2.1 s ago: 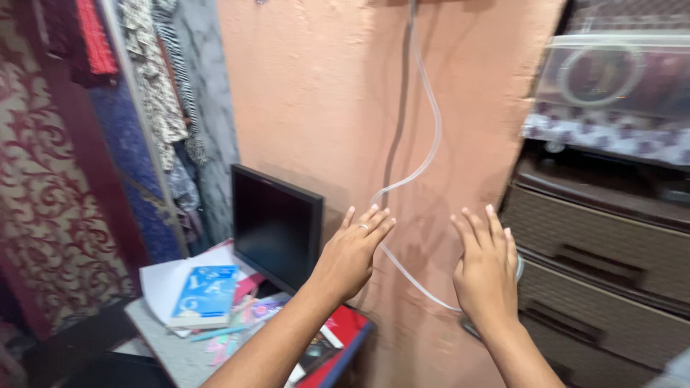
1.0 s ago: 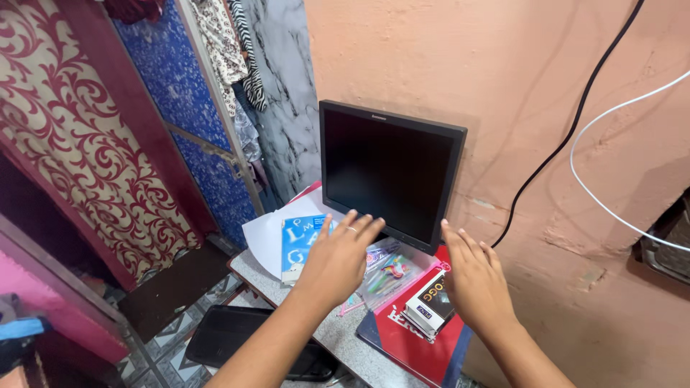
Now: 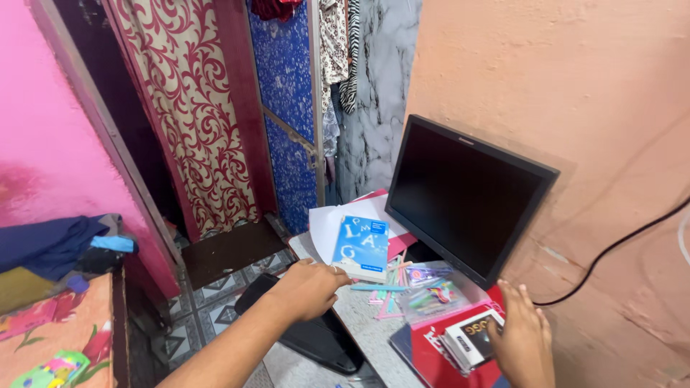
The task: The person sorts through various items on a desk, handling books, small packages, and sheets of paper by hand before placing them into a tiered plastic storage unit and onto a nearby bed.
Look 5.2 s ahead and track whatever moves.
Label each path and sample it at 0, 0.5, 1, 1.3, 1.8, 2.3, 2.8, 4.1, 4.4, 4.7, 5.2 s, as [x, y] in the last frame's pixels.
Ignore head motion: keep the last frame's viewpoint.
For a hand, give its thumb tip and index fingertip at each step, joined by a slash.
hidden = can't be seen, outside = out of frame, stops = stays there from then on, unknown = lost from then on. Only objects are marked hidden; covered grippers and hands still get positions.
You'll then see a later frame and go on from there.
left hand: [330, 300]/[347, 285] [311, 259]/[325, 242] [341, 268]/[346, 252] [350, 259]/[355, 245] [358, 247]/[365, 237] [363, 247]/[368, 237] [367, 242]/[374, 225] [357, 372]/[361, 347] [368, 383]/[372, 368] [379, 385]/[383, 379] [368, 381]/[378, 375]
right hand: [491, 321]/[505, 281] [404, 275]/[418, 246] [375, 284]/[383, 253] [395, 276]/[402, 249] [394, 262]/[398, 241] [395, 264]/[398, 244] [389, 262]/[395, 235] outside/[394, 362] outside/[392, 379] outside/[385, 384] outside

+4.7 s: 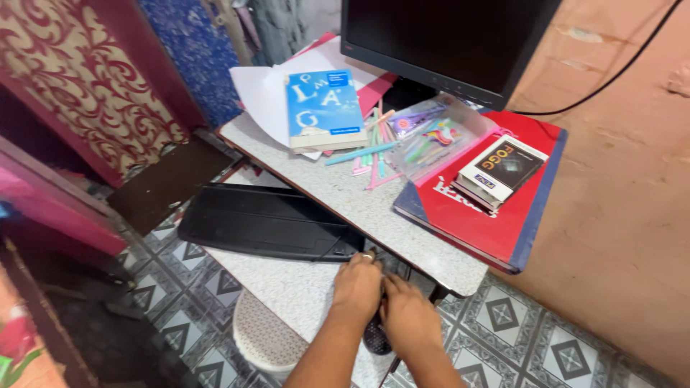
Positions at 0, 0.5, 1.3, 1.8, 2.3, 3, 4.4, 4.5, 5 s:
thin silver and black pen-like tool: hidden [386, 269] [361, 262] [495, 236] hidden hidden hidden hidden hidden
left hand: [376, 277]/[379, 270] [362, 278]/[372, 267] [338, 279]/[340, 270] [460, 277]/[456, 262] outside unknown
right hand: [383, 301]/[384, 274] [387, 307]/[391, 284] [381, 310]/[386, 281] [470, 294]/[458, 240] unknown

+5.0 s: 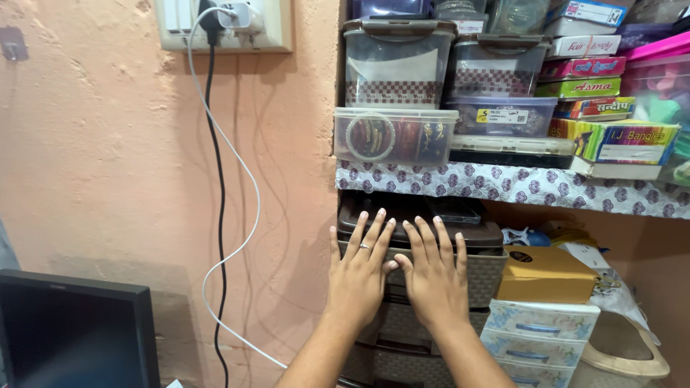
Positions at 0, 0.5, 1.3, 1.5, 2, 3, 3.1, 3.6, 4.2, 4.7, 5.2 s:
brown woven-pattern plastic drawer: [416, 276] [414, 273] [415, 262] [401, 244] [401, 244] [401, 244] [401, 244] hidden hidden hidden hidden
left hand: [395, 261]/[392, 219] [391, 260]/[388, 222] [380, 275]/[391, 225] [381, 293]/[399, 235] outside/[339, 340] outside outside outside outside outside outside
right hand: [399, 258]/[409, 224] [396, 260]/[416, 227] [405, 293]/[418, 235] [405, 316]/[416, 254] outside/[406, 354] outside outside outside outside outside outside

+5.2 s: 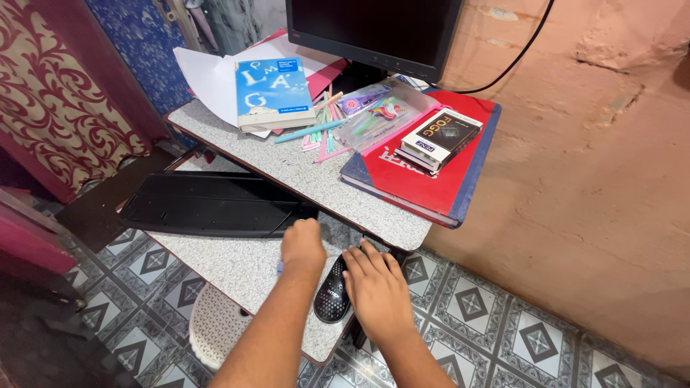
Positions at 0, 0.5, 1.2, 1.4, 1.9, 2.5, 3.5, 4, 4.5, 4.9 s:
left hand: [322, 251]/[315, 237] [343, 256]/[313, 234] [328, 269]/[313, 257] [327, 268]/[316, 261] [319, 269]/[323, 247] [319, 265]/[320, 246] [306, 272]/[288, 249] [300, 270]/[283, 248] [309, 228]/[300, 208] [443, 149]/[444, 146]
right hand: [345, 274]/[347, 252] [344, 273]/[348, 254] [338, 273]/[344, 254] [334, 272]/[340, 253] [334, 275]/[339, 255] [327, 277]/[335, 255] [313, 277]/[339, 253] [309, 270]/[324, 257] [326, 245]/[330, 246] [481, 134]/[485, 115]

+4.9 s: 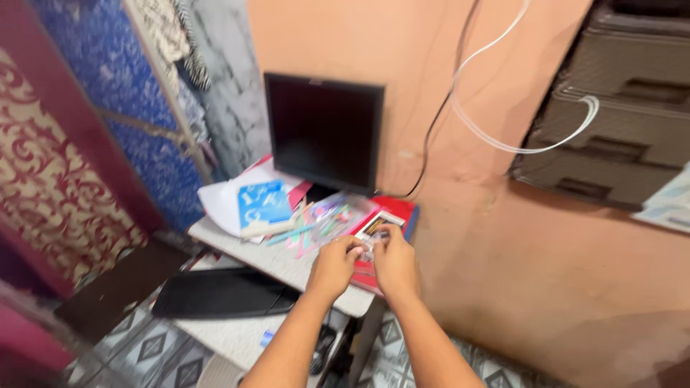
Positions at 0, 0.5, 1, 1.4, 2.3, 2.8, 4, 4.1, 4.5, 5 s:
clear plastic set square: [364, 249] [585, 191] outside outside hidden hidden hidden hidden hidden hidden
brown woven-pattern plastic drawer: [636, 73] [636, 73] [636, 73] [636, 73] [664, 84] [646, 87] [639, 78] [642, 71] stops
left hand: [359, 248]/[361, 245] [570, 196]/[564, 187] outside [658, 76]/[642, 83] outside [671, 48]/outside [645, 67]/outside [636, 81]/[684, 9] [668, 88]/outside [528, 140]/[553, 106]
right hand: [378, 240]/[381, 227] [600, 190]/[605, 165] outside outside [679, 48]/[686, 28] [660, 56]/outside [678, 84]/outside outside outside [598, 113]/[573, 123]

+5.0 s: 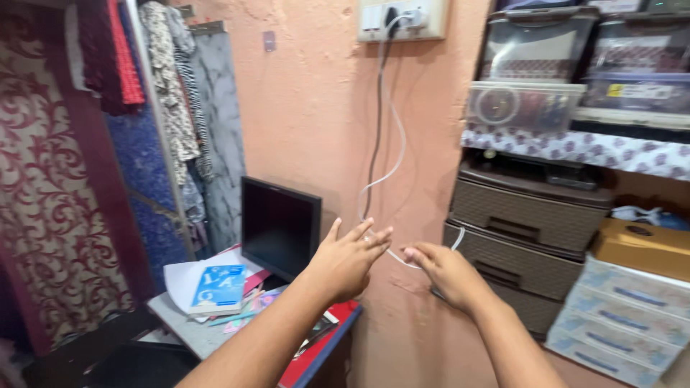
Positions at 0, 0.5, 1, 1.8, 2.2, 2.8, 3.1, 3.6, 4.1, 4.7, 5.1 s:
small blue and white eraser: hidden hidden outside outside outside outside outside outside outside [203, 382] [180, 379]
left hand: [358, 265]/[384, 242] [207, 319]/[236, 274] [146, 315]/[171, 281] [166, 353]/[179, 309] [147, 359]/[159, 339] [174, 359]/[181, 349] [202, 377]/[206, 375] outside outside [209, 363]/[213, 369] [205, 355]/[213, 371]
right hand: [409, 253]/[407, 256] [277, 313]/[291, 309] [203, 313]/[226, 313] [226, 354]/[241, 348] [244, 357]/[248, 335] [220, 372]/[226, 357] [204, 385]/[209, 366] outside outside outside/[197, 381] outside/[181, 344]

